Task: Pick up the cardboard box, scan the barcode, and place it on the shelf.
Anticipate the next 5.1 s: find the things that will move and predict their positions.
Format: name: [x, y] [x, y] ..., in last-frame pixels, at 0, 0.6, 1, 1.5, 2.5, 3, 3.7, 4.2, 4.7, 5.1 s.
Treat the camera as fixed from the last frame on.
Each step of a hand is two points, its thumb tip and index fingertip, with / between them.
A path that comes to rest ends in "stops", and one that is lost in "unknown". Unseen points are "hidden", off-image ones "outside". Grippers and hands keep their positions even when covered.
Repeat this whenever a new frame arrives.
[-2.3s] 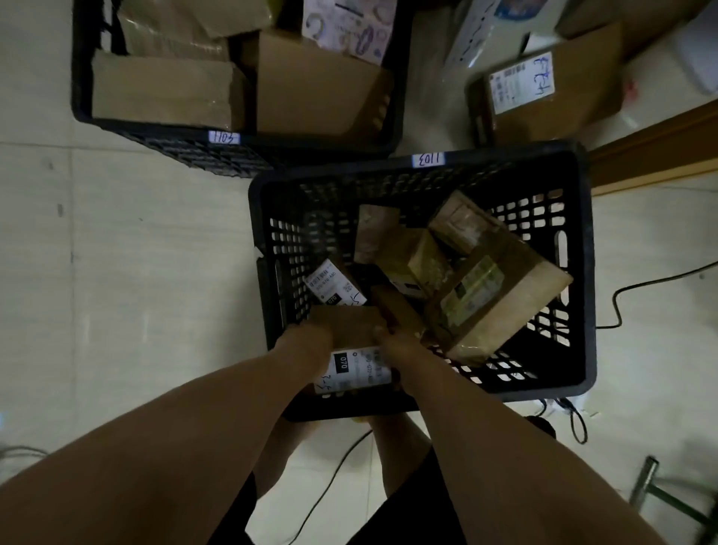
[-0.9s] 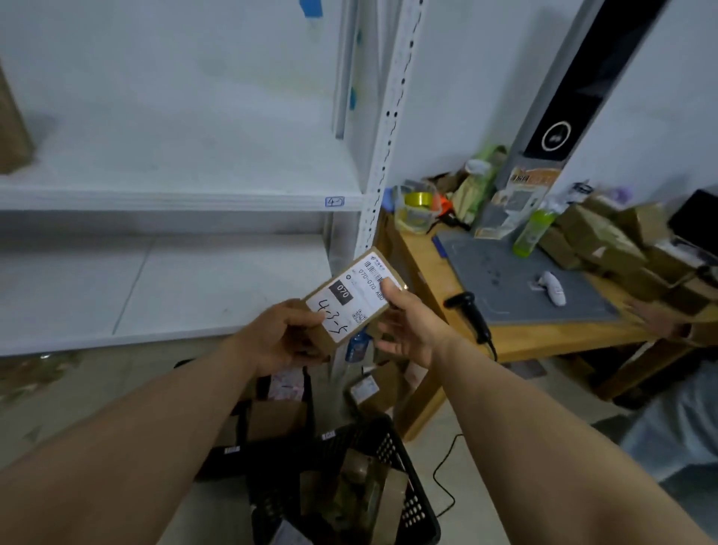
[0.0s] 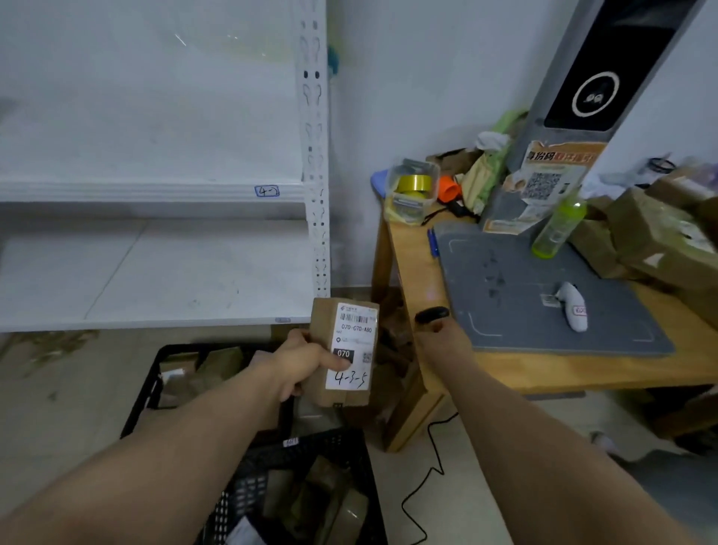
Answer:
small cardboard box with white 070 label: [343, 352] [365, 348] [321, 337] [296, 335] [350, 337] [358, 334] [231, 278] outside outside hidden
black corded barcode scanner: [434, 319] [439, 326] [423, 332] [387, 327] [447, 326] [438, 324] hidden hidden hidden hidden
left hand: [353, 366]/[325, 344] [376, 362]/[335, 339] [340, 354]/[295, 337] [317, 350]/[277, 338] [360, 349]/[326, 332] [372, 344]/[339, 331] [230, 304]/[221, 278] outside outside unknown
right hand: [417, 329]/[426, 325] [445, 345]/[451, 331] [407, 344]/[402, 332] [360, 330]/[368, 337] [441, 346]/[447, 338] [432, 336]/[448, 328] [236, 254]/[244, 260] outside outside unknown

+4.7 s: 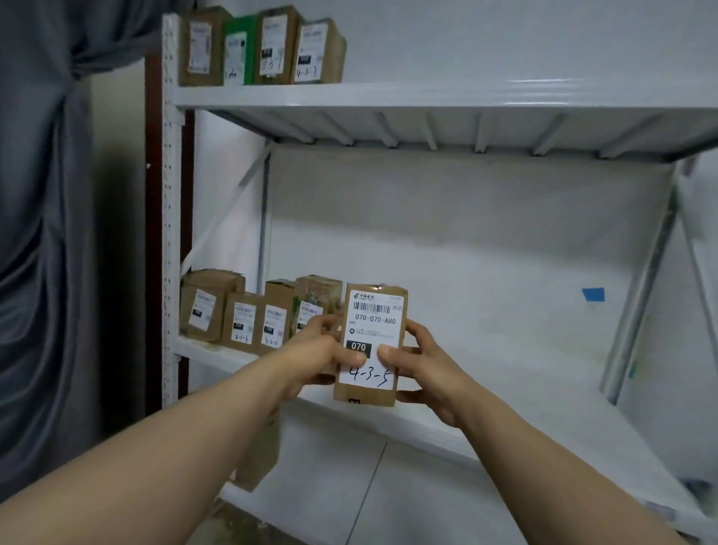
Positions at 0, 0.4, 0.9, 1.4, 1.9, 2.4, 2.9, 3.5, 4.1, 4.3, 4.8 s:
small cardboard box with white 070 label: [371, 344] [410, 161] [402, 43] [374, 28] [353, 51] [347, 56] hidden hidden hidden hidden hidden
left hand: [362, 363]/[344, 319] [402, 177]/[388, 150] [390, 84]/[371, 37] [353, 54]/[359, 37] [338, 65]/[337, 40] [332, 70]/[339, 41] [384, 131]/[380, 104] [394, 366]/[401, 355] outside outside outside
right hand: [377, 349]/[395, 320] [414, 178]/[438, 151] [403, 74]/[429, 35] [379, 47]/[396, 22] [358, 65]/[377, 50] [353, 63]/[369, 54] [406, 124]/[417, 122] [480, 406]/[497, 395] outside outside outside

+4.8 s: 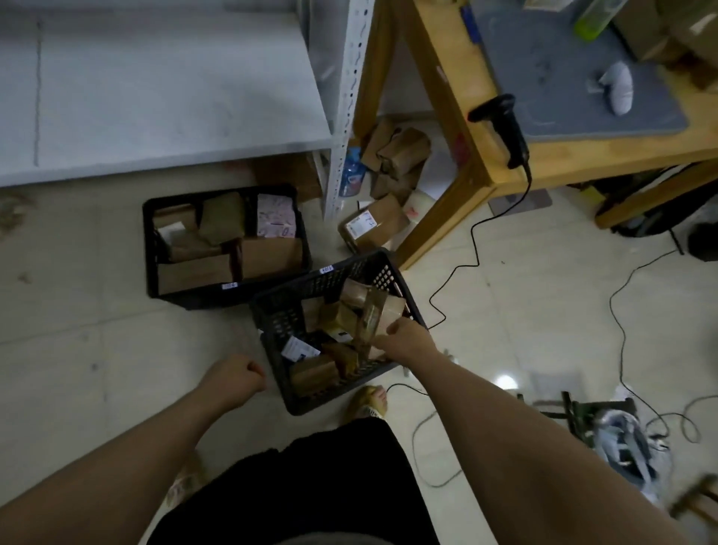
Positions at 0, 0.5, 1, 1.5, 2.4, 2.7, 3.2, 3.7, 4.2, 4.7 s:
black corded barcode scanner: [505, 125] [505, 125] [505, 125] [505, 125] hidden hidden hidden [507, 102] [476, 124] [459, 107]
large cardboard box with yellowish 231 label: [379, 320] [383, 320] [377, 334] [355, 282] [309, 31] [361, 41] [375, 105] [387, 150] [362, 162] [305, 157]
left hand: [262, 385]/[261, 387] [369, 321]/[366, 320] [342, 330]/[340, 331] [319, 281]/[301, 284] [289, 109]/[293, 90] [370, 30]/[331, 29] [438, 73]/[385, 67] [440, 127]/[392, 122] [420, 140]/[369, 140] [361, 146]/[331, 135]
right hand: [376, 335]/[387, 338] [389, 311]/[408, 303] [372, 307]/[391, 298] [378, 259]/[394, 248] outside outside outside [509, 113]/[518, 101] [484, 141]/[473, 130] [450, 106]/[440, 117]

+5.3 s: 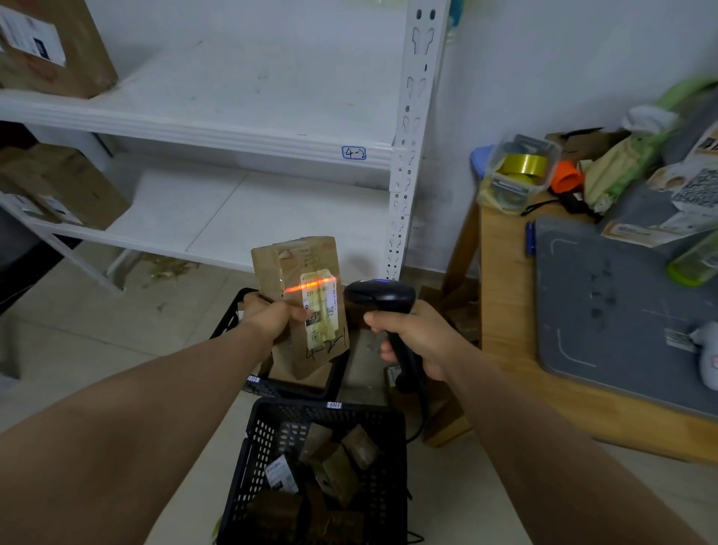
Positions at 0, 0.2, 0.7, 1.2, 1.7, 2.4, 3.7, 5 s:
black corded barcode scanner: [393, 318] [406, 318] [511, 336] [516, 335] hidden hidden hidden hidden
large cardboard box with yellowish 231 label: [303, 306] [307, 306] [382, 317] [403, 333] [326, 289] outside hidden hidden
left hand: [313, 317]/[286, 300] [315, 319]/[288, 301] [386, 331]/[351, 307] [406, 345]/[373, 317] [323, 300]/[311, 273] outside unknown
right hand: [368, 319]/[369, 324] [380, 318]/[383, 315] [506, 353]/[509, 355] [510, 351]/[535, 342] [384, 301]/[374, 279] outside unknown

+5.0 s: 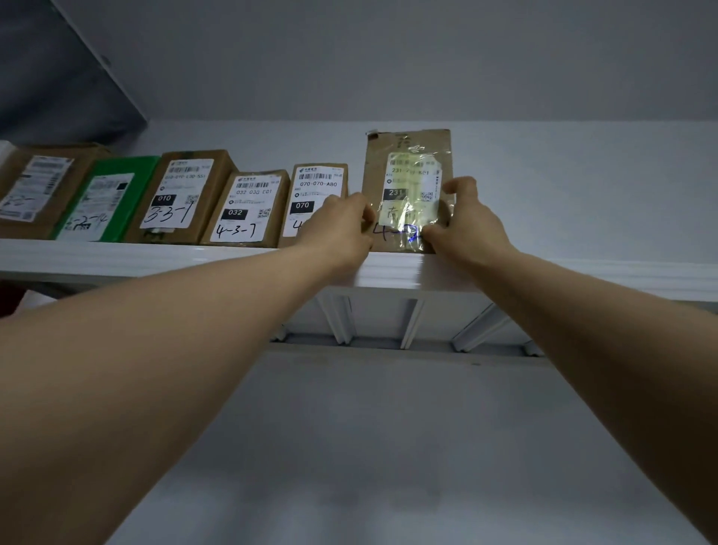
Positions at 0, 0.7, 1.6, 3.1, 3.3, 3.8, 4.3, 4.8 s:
large cardboard box with yellowish 231 label: [406, 191] [397, 198] [483, 253] hidden hidden hidden hidden hidden
left hand: [371, 236]/[371, 215] [353, 239]/[361, 229] [468, 465]/[456, 422] unknown
right hand: [433, 229]/[448, 189] [421, 238]/[435, 225] [629, 519]/[607, 457] unknown

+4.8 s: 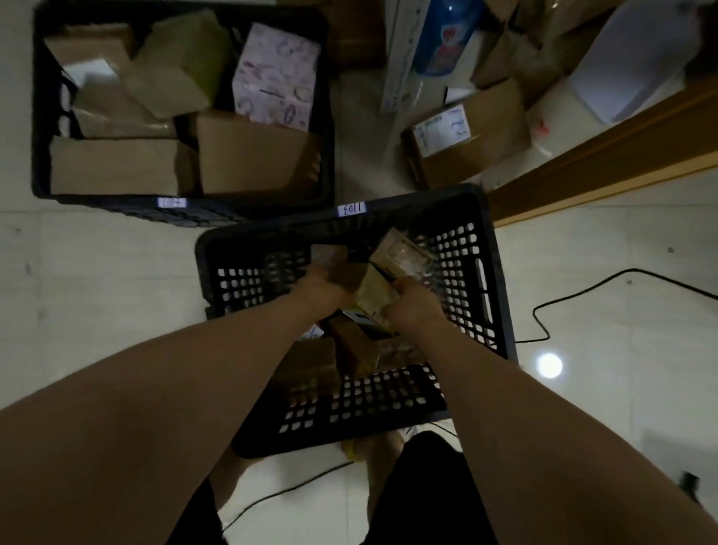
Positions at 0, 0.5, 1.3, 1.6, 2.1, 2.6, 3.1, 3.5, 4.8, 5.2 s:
yellow-taped cardboard box with 220 label: [366, 293] [366, 296] [372, 157] hidden hidden hidden hidden hidden hidden hidden

